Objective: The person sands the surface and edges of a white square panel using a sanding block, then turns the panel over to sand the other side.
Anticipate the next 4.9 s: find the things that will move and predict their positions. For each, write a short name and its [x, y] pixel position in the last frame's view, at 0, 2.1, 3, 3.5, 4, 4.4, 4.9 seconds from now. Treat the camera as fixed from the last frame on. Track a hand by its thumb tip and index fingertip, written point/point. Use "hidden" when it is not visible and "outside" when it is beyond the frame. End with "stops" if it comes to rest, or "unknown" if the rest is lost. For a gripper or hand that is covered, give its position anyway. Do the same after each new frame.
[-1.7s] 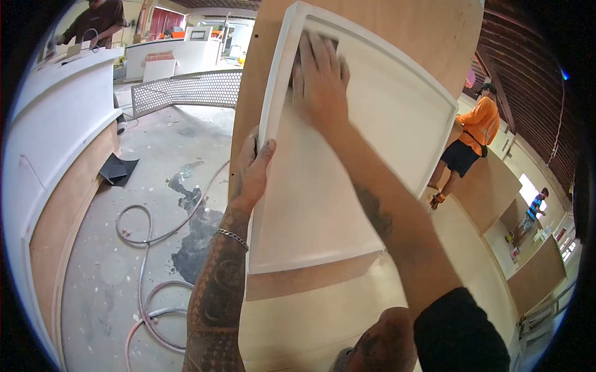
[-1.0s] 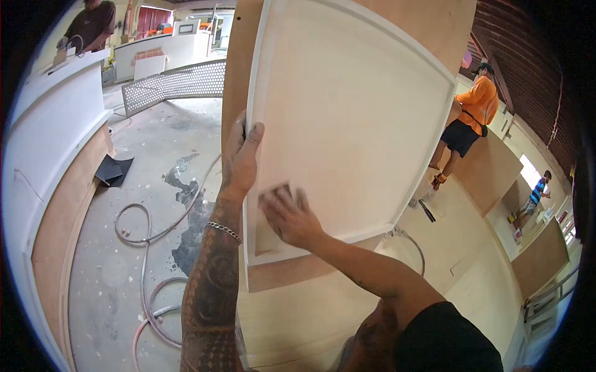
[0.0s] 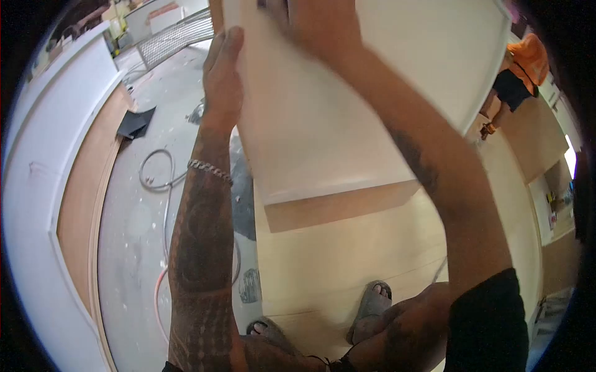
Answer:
dark gray sanding pad: [273, 5] hidden [283, 41] [268, 35] [280, 80] [280, 147] [280, 161]

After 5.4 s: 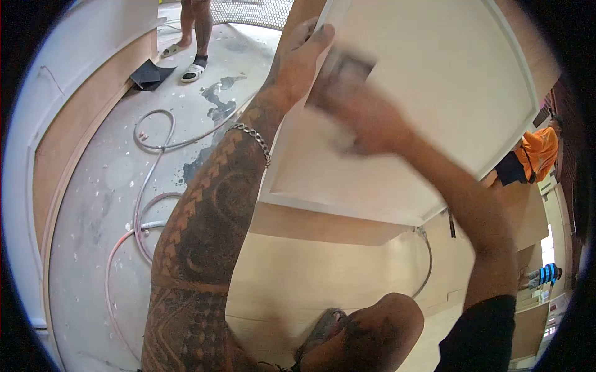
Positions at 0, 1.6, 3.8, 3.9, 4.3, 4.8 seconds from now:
dark gray sanding pad: [340, 80] [335, 89] hidden hidden hidden [393, 89]
right hand: [337, 131]/[320, 92] [321, 138]/[309, 105] unknown

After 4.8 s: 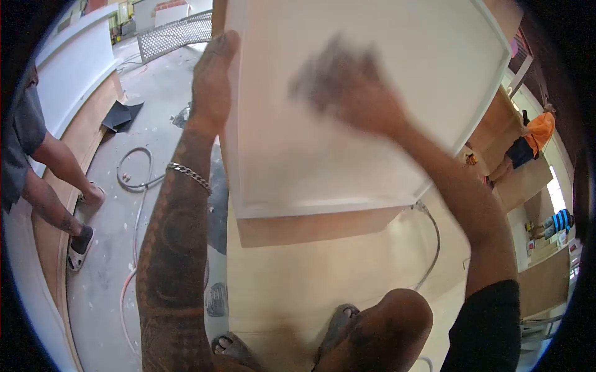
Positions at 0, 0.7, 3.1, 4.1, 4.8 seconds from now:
dark gray sanding pad: [333, 73] hidden hidden [398, 15] outside
left hand: [228, 36]/[245, 35] [231, 35]/[257, 32] unknown
right hand: [332, 109]/[315, 85] [332, 89]/[322, 55] unknown

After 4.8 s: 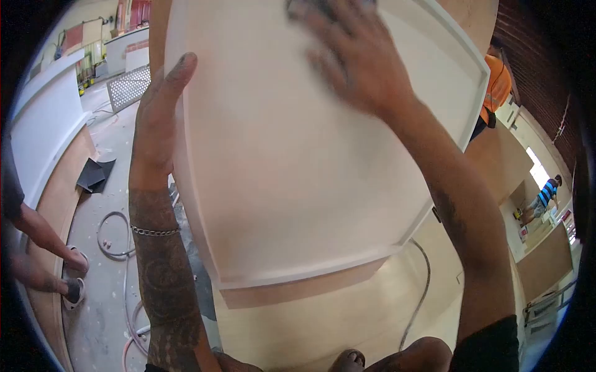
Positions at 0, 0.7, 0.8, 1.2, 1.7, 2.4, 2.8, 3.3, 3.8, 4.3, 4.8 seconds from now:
dark gray sanding pad: [326, 7] [281, 29] [265, 185] outside outside outside [278, 64] [316, 2] outside outside [248, 23]
left hand: [187, 55]/[203, 57] [179, 59]/[199, 56] [181, 62]/[197, 58] [182, 65]/[198, 63] [176, 70]/[199, 74] [178, 70]/[197, 73] [180, 69]/[198, 70] [179, 67]/[200, 70] [180, 68]/[198, 68] [177, 70]/[199, 73] [180, 70]/[197, 63]
right hand: [310, 77]/[291, 38] [253, 114]/[243, 62] [266, 222]/[243, 190] [273, 43]/outside [272, 74]/[258, 22] [284, 53]/outside [288, 95]/[271, 43] [298, 74]/[278, 20] [280, 47]/outside [267, 58]/[254, 5] [249, 77]/[233, 27]

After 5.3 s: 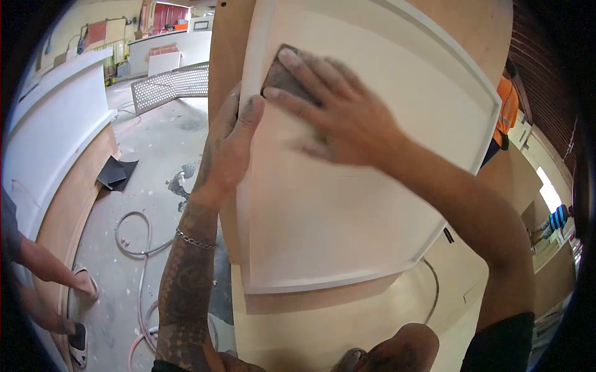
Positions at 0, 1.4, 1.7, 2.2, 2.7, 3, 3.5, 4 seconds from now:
dark gray sanding pad: [298, 80] [335, 18] [303, 224] [321, 232] [357, 135] [347, 130] [340, 206] [339, 257]
left hand: [259, 94]/[260, 86] [255, 98]/[260, 89] [255, 99]/[259, 92] [249, 95]/[255, 99] [239, 96]/[249, 94] [244, 95]/[249, 91] [248, 99]/[253, 98] [256, 98]/[237, 82]
right hand: [294, 135]/[276, 82] [327, 79]/[309, 34] [316, 249]/[285, 232] [324, 260]/[303, 232] [341, 183]/[335, 142] [345, 178]/[327, 152] [345, 235]/[323, 214] [340, 279]/[321, 264]

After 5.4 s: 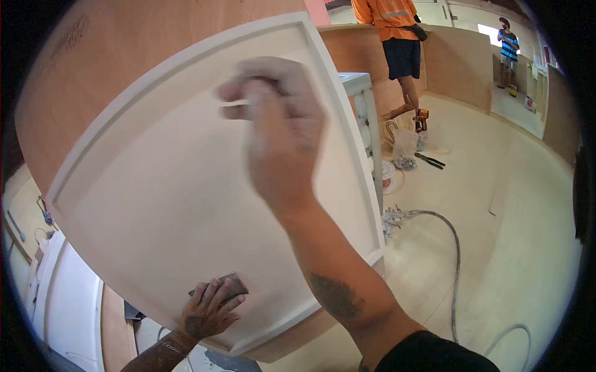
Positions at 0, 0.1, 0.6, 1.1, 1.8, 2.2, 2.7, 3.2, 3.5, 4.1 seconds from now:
dark gray sanding pad: [222, 291] [205, 279] [210, 276] [160, 226] [210, 289] [170, 258] [97, 157] [116, 142] [252, 291] [229, 282]
left hand: [233, 315]/[230, 288] [217, 304]/[218, 273] [219, 308]/[226, 274] [171, 268]/[178, 230] [208, 309]/[218, 275] [180, 280]/[181, 241] [137, 196]/[128, 160] [164, 188]/[154, 148] [257, 315]/[270, 288] [239, 307]/[245, 278]
right hand: [251, 101]/[243, 95] [310, 104]/[300, 94] [315, 116]/[300, 108] [356, 110]/[343, 100] [370, 104]/[355, 94] [361, 113]/[360, 97] [358, 107]/[358, 92] [365, 109]/[369, 96] [351, 105]/[348, 91] [357, 102]/[355, 90]

